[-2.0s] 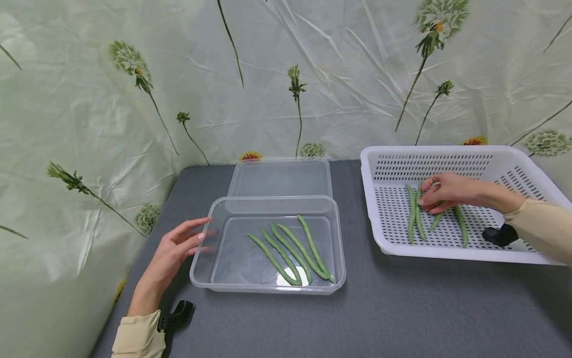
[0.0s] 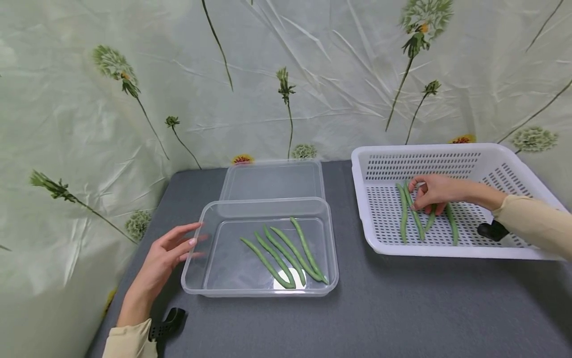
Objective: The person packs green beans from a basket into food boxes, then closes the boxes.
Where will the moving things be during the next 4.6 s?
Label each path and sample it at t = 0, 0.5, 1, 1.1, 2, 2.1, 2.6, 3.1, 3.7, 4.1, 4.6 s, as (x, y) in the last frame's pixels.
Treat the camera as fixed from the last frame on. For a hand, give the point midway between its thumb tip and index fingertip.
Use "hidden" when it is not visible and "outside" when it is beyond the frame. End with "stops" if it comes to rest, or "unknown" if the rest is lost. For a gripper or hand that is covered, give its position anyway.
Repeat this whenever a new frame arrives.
green bean: (415, 213) (417, 211) (419, 201) (418, 200) (422, 193) (422, 192) (422, 181) (422, 172) (405, 190) (388, 197) (358, 208)
right hand: (410, 202) (410, 201) (411, 187) (410, 186) (413, 177) (413, 176) (415, 168) (419, 160) (400, 176) (383, 186) (352, 198)

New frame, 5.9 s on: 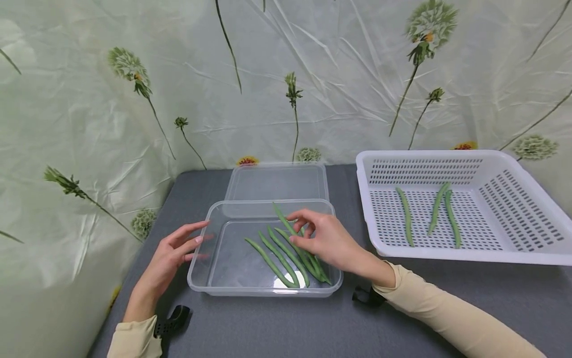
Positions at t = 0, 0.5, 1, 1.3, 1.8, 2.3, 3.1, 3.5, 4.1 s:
green bean: (298, 239) (297, 250) stops
right hand: (285, 233) (285, 236) (285, 241) (292, 249) (325, 246) (397, 214) (410, 189) (408, 194) (405, 200)

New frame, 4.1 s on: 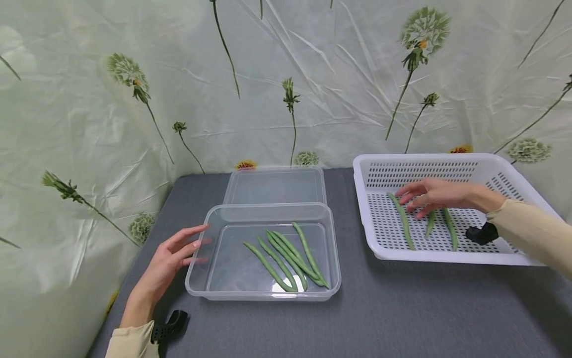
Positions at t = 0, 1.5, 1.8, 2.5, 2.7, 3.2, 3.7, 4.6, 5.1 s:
green bean: (405, 220) (403, 215) (406, 208) (409, 195) (407, 191) (399, 192) (370, 207) (308, 233) (298, 237)
right hand: (403, 202) (392, 210) (395, 201) (400, 187) (399, 184) (390, 182) (363, 198) (297, 222) (286, 233)

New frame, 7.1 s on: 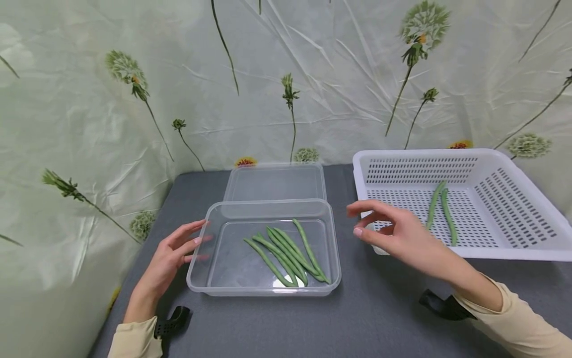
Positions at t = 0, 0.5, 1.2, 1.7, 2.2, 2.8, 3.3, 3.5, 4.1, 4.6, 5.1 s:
green bean: (449, 216) (449, 216) (449, 216) (449, 216) (449, 216) (449, 216) (449, 216) (449, 217) (451, 215) (461, 213) (468, 203)
right hand: (350, 223) (388, 203) (425, 171) (436, 168) (443, 189) (449, 200) (449, 203) (445, 202) (440, 203) (447, 196) (458, 189)

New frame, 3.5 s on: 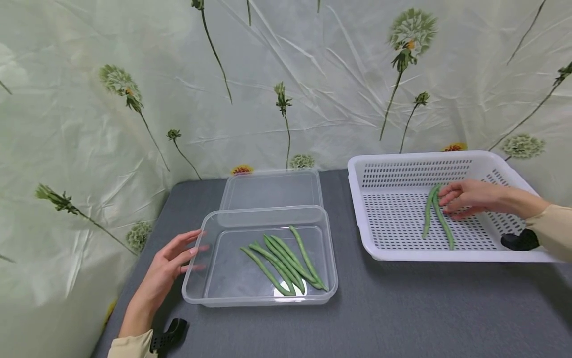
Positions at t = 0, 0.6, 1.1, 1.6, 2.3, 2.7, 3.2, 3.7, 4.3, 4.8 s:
green bean: (443, 220) (446, 218) (455, 215) (461, 206) (450, 193) (438, 195) (418, 199) (390, 213) (341, 229) (309, 232)
right hand: (440, 205) (436, 205) (442, 198) (454, 191) (443, 177) (429, 176) (410, 182) (383, 195) (336, 213) (303, 219)

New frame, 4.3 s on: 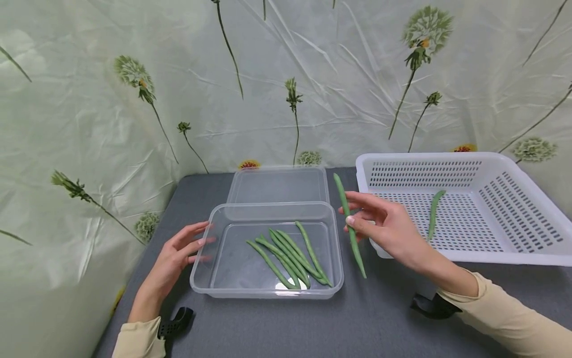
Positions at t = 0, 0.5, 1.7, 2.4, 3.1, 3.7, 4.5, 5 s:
green bean: (350, 226) (319, 228) (303, 251) stops
right hand: (345, 210) (312, 215) (297, 231) (324, 238) (395, 200) (423, 175) (435, 194) (434, 197)

